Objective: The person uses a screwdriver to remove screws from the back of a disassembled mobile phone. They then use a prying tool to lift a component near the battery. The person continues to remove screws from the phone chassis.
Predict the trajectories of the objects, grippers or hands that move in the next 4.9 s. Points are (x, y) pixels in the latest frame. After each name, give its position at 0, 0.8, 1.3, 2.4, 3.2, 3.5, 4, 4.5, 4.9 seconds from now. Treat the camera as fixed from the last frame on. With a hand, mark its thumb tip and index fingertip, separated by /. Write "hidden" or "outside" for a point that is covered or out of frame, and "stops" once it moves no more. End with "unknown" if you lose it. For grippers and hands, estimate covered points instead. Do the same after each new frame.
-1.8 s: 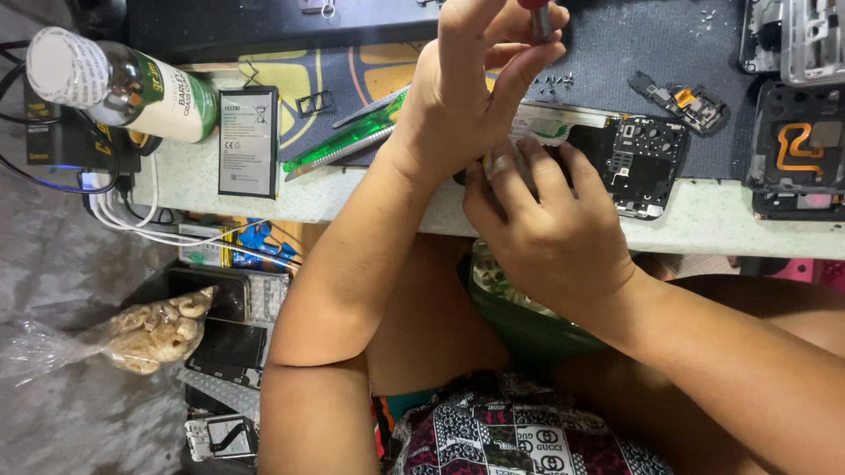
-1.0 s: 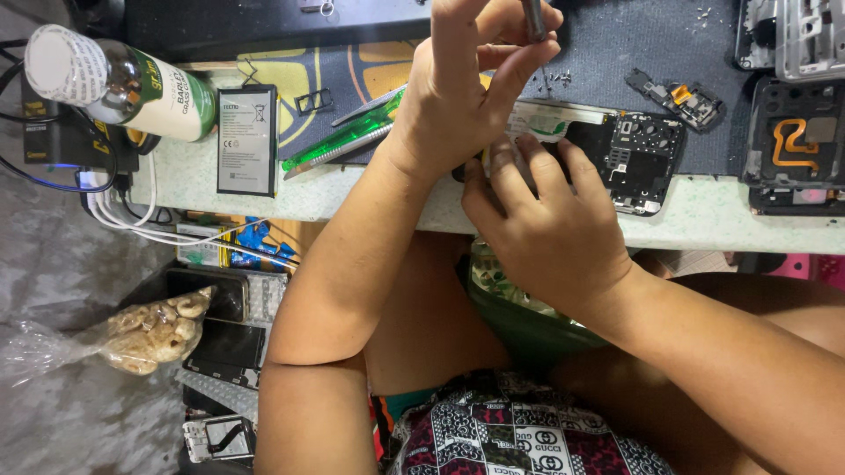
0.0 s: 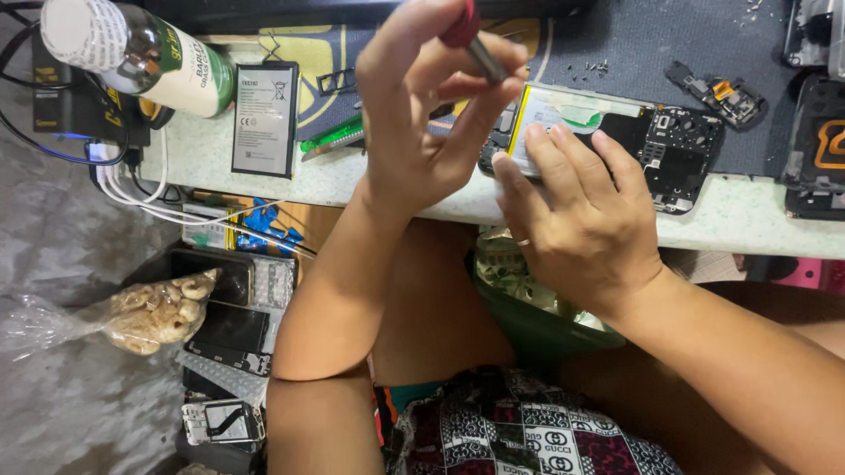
precision screwdriver with red cap: (486, 61) (482, 93) (490, 97) (498, 98) (501, 95) (505, 86) (502, 95) (500, 110) (503, 105)
left hand: (510, 85)/(435, 4) (503, 114)/(451, 48) (509, 113)/(463, 53) (521, 117)/(482, 62) (517, 116)/(482, 52) (517, 111)/(481, 41) (519, 106)/(492, 40) (519, 103)/(505, 54) (530, 105)/(527, 62)

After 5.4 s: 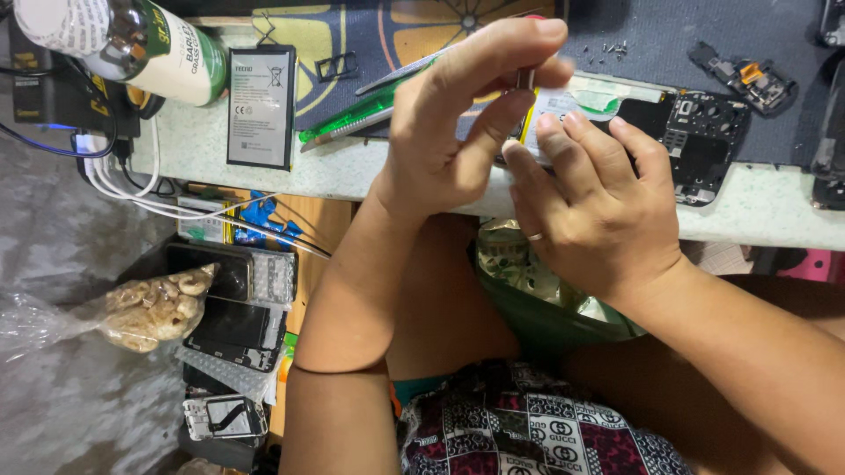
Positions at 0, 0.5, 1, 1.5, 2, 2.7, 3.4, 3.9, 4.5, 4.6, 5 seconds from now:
precision screwdriver with red cap: (526, 79) (520, 81) (529, 87) (524, 99) (531, 93) outside outside (434, 49) (430, 122) (433, 122) (413, 74)
left hand: (542, 89)/(543, 26) (542, 87)/(547, 28) (541, 91)/(549, 36) (525, 105)/(543, 44) (538, 101)/(542, 37) outside outside (476, 71)/outside (467, 138)/(380, 89) (469, 137)/(389, 85) (447, 97)/(353, 28)
right hand: (521, 184)/(516, 145) (524, 183)/(522, 153) (522, 180)/(509, 155) (523, 181)/(509, 155) (524, 183)/(514, 156) (495, 211)/(516, 147) (492, 209)/(511, 150) (490, 219)/(515, 155) stops

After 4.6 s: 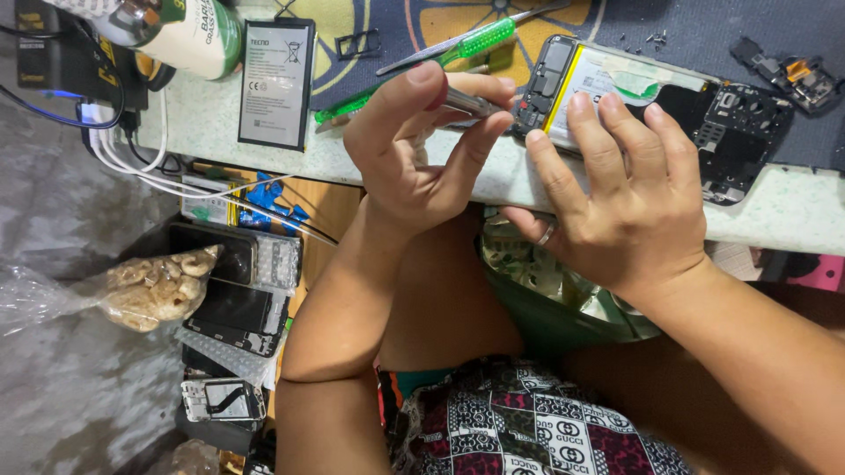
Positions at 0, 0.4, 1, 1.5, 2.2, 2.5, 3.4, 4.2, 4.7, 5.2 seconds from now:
precision screwdriver with red cap: (466, 102) (443, 51) (442, 49) (442, 50) (449, 61) (471, 96) (510, 93) (525, 108) (516, 100) (530, 114)
left hand: (499, 121)/(427, 58) (476, 78)/outside (467, 67)/outside (470, 67)/outside (483, 87)/(397, 18) (500, 113)/(428, 51) (533, 118)/(506, 60) (553, 118)/(519, 57) (527, 101)/(516, 50) (531, 109)/(510, 63)

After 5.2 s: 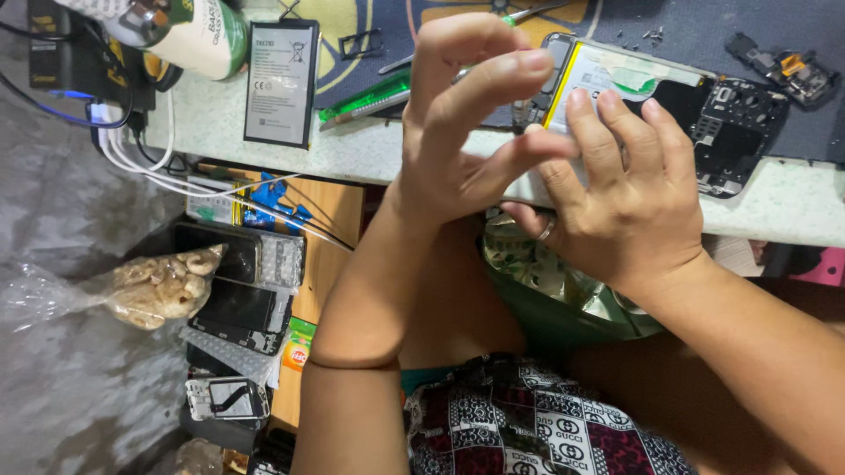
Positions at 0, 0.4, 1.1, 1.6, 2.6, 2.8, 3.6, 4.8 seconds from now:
precision screwdriver with red cap: (523, 108) (522, 101) (523, 113) (534, 118) (538, 115) (528, 119) outside outside
left hand: (524, 103)/(502, 58) (545, 108)/(513, 69) (547, 113)/(518, 71) (551, 116)/(531, 80) (540, 126)/(525, 88) (539, 116)/(524, 84) outside outside
right hand: (513, 201)/(538, 120) (517, 201)/(534, 135) (520, 205)/(535, 136) (519, 207)/(533, 136) (519, 210)/(532, 133) (522, 209)/(533, 134) (522, 209)/(534, 133) (528, 200)/(530, 126)

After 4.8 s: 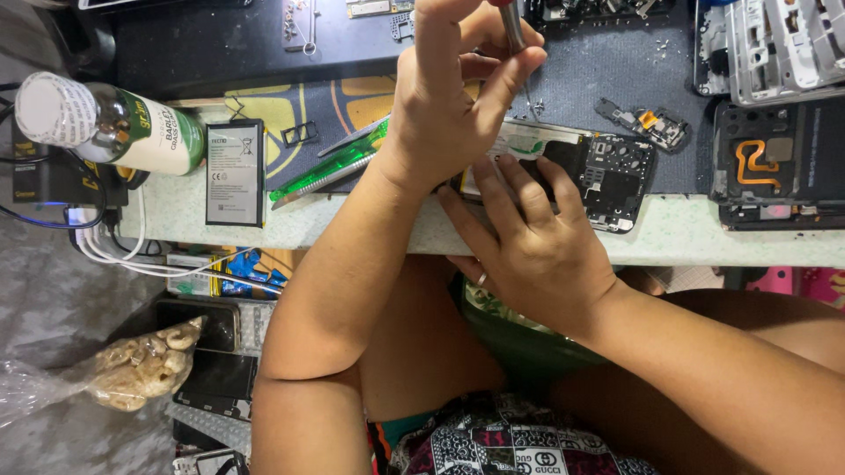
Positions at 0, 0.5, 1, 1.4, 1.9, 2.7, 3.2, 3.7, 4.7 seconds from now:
precision screwdriver with red cap: (515, 34) (492, 46) (390, 113) (381, 149) (381, 154) (380, 155) (378, 159) (381, 158) (391, 165)
left hand: (537, 51)/outside (515, 57)/outside (430, 130)/(340, 73) (424, 166)/(331, 114) (423, 167)/(334, 123) (426, 167)/(320, 128) (424, 171)/(319, 127) (432, 174)/(322, 130) (433, 172)/(351, 137)
right hand: (459, 249)/(447, 188) (453, 260)/(462, 195) (492, 192)/(507, 166) (488, 201)/(493, 187) (489, 204)/(492, 194) (464, 206)/(469, 187) (473, 199)/(478, 190) (473, 198)/(478, 191) (471, 205)/(475, 190)

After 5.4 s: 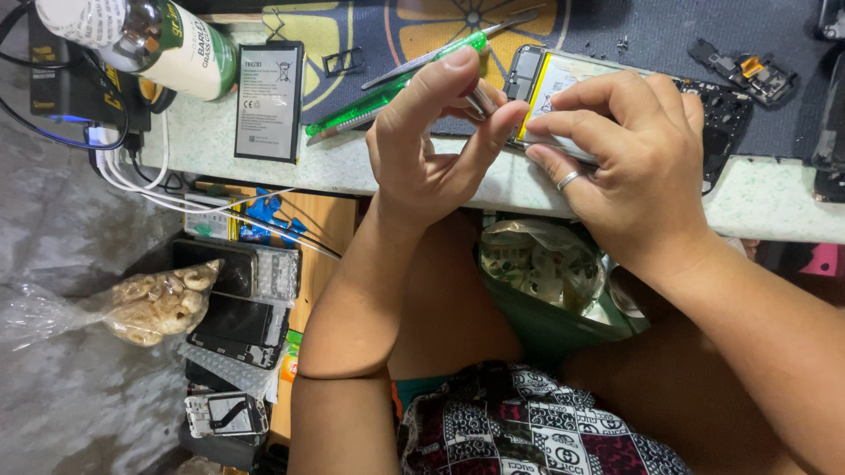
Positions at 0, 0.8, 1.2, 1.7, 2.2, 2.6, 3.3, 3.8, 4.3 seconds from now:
precision screwdriver with red cap: (481, 100) (500, 112) (496, 111) (499, 93) (500, 95) (505, 87) (512, 94) (522, 107) (516, 109)
left hand: (517, 106)/(461, 55) (522, 123)/(492, 74) (540, 127)/(490, 75) (520, 111)/(488, 48) (528, 113)/(499, 48) (513, 104)/(492, 48) (527, 111)/(510, 52) (532, 116)/(530, 70) (536, 127)/(514, 62)
right hand: (534, 154)/(544, 136) (536, 157)/(523, 136) (545, 166)/(527, 153) (540, 158)/(533, 149) (549, 164)/(529, 147) (560, 164)/(530, 146) (561, 163)/(533, 146) (551, 157)/(532, 141) (558, 164)/(534, 144)

